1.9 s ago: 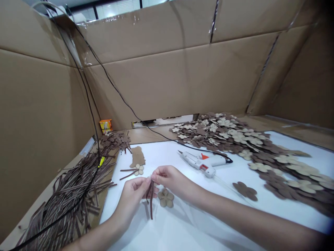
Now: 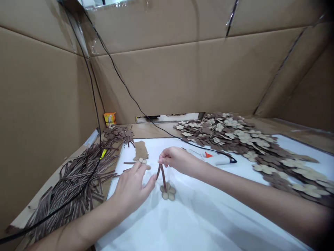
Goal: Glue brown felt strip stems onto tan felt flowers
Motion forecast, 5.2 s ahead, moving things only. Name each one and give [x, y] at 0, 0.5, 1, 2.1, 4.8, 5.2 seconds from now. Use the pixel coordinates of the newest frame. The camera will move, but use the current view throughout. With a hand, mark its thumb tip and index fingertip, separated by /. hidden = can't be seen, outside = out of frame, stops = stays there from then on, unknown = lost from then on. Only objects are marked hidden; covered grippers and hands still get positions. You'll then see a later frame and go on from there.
folded brown felt strip: [162, 174] [155, 182] [154, 182] [158, 215] [159, 216] [156, 214]
white hot glue gun: [210, 158] [210, 158] [210, 158] [210, 158] [207, 175] [208, 171]
left hand: [154, 175]/[153, 171] [156, 171]/[157, 175] [155, 169]/[155, 172] [172, 210]/[170, 213] [170, 209]/[172, 212] [170, 205]/[169, 207]
right hand: [159, 160]/[161, 165] [152, 165]/[153, 170] [155, 162]/[154, 166] [220, 162]/[206, 159] [210, 186]/[215, 187] unknown

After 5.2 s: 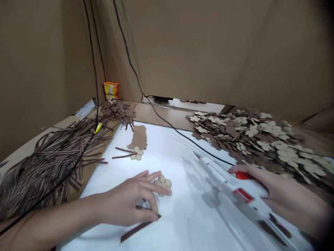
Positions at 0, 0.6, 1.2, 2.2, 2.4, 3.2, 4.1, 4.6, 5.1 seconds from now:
folded brown felt strip: [138, 228] [146, 204] [142, 210] [149, 234] [151, 237] [154, 228] [151, 222] [153, 220] [153, 220]
tan felt flower: [163, 186] [163, 186] [164, 187] [163, 201] stops
white hot glue gun: [223, 190] [224, 179] stops
left hand: [158, 222]/[157, 224] [155, 185]/[150, 190] [158, 192]/[151, 199] [165, 217]/[157, 221] [166, 219]/[158, 222] [164, 211]/[154, 218] [165, 202]/[158, 215] [165, 204]/[154, 217] [167, 204]/[157, 214]

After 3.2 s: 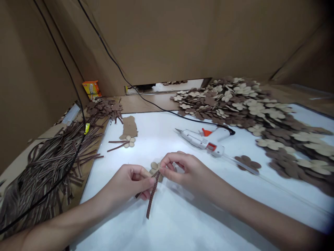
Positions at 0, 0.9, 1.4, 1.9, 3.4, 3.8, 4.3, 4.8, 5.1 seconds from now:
right hand: [162, 169]/[162, 175] [160, 166]/[162, 172] [162, 168]/[164, 174] [163, 167]/[164, 173] [162, 168]/[164, 173] [161, 168]/[164, 173] [177, 172]/[158, 169] [175, 176]/[158, 170] [177, 175]/[159, 171]

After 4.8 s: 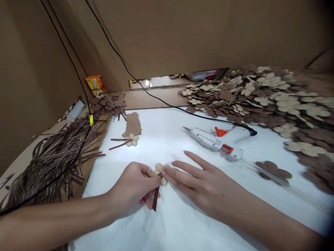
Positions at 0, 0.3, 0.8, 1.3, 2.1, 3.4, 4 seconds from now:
right hand: [181, 182]/[162, 173] [183, 181]/[162, 174] [185, 172]/[167, 163] [170, 176]/[181, 187] [172, 170]/[171, 179] [176, 177]/[167, 175] [175, 188]/[160, 178]

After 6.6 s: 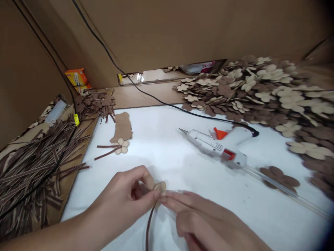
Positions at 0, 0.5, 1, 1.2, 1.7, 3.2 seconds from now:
folded brown felt strip: [150, 219] [156, 217] [156, 234] [152, 230] [150, 230] [150, 221]
tan felt flower: [160, 191] [159, 194] [159, 209] [157, 202] [156, 202] [155, 198]
left hand: [160, 189]/[152, 195] [159, 198]/[156, 186] [163, 213]/[161, 207] [159, 203]/[160, 200] [158, 202]/[162, 201] [158, 198]/[161, 195]

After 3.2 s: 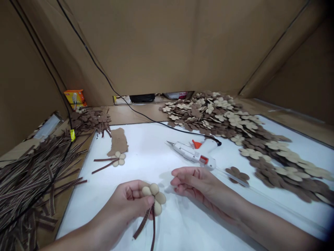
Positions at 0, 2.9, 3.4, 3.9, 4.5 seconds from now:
folded brown felt strip: [151, 218] [149, 248] [150, 239] [154, 214] [156, 216]
tan felt flower: [154, 197] [154, 213] [151, 205] [150, 189] [153, 196]
left hand: [157, 196]/[158, 195] [157, 216]/[153, 185] [158, 207]/[151, 186] [150, 190]/[149, 177] [153, 200]/[152, 182]

